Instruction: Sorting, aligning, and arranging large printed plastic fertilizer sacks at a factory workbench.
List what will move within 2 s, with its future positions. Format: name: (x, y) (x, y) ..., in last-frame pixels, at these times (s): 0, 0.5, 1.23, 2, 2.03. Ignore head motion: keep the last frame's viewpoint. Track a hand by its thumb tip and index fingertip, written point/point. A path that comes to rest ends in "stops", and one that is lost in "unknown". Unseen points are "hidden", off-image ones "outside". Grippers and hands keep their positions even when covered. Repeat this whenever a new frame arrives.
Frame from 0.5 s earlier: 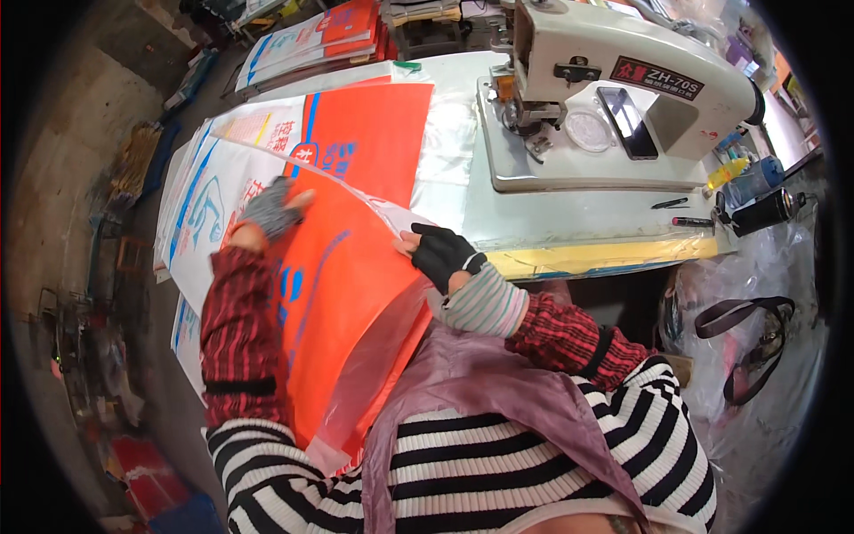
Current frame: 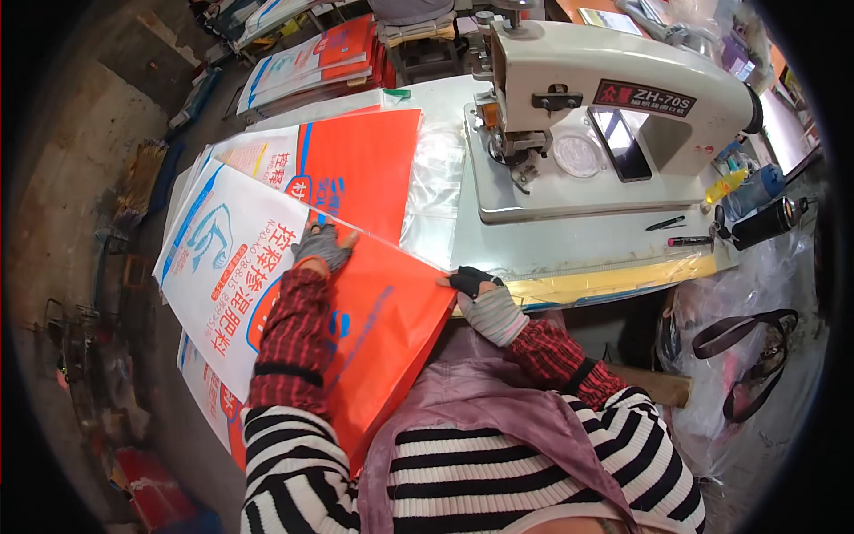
orange and white printed fertilizer sack: (283, 283) (310, 322) (225, 358) (240, 415) (236, 418)
left hand: (353, 239)/(323, 222) (320, 440)/(316, 445) (202, 480)/(180, 470) (236, 516)/(238, 513) (227, 523)/(229, 518)
right hand: (464, 292)/(449, 281) (450, 292)/(453, 254) (397, 276)/(393, 273) (355, 373)/(358, 366) (353, 379)/(357, 371)

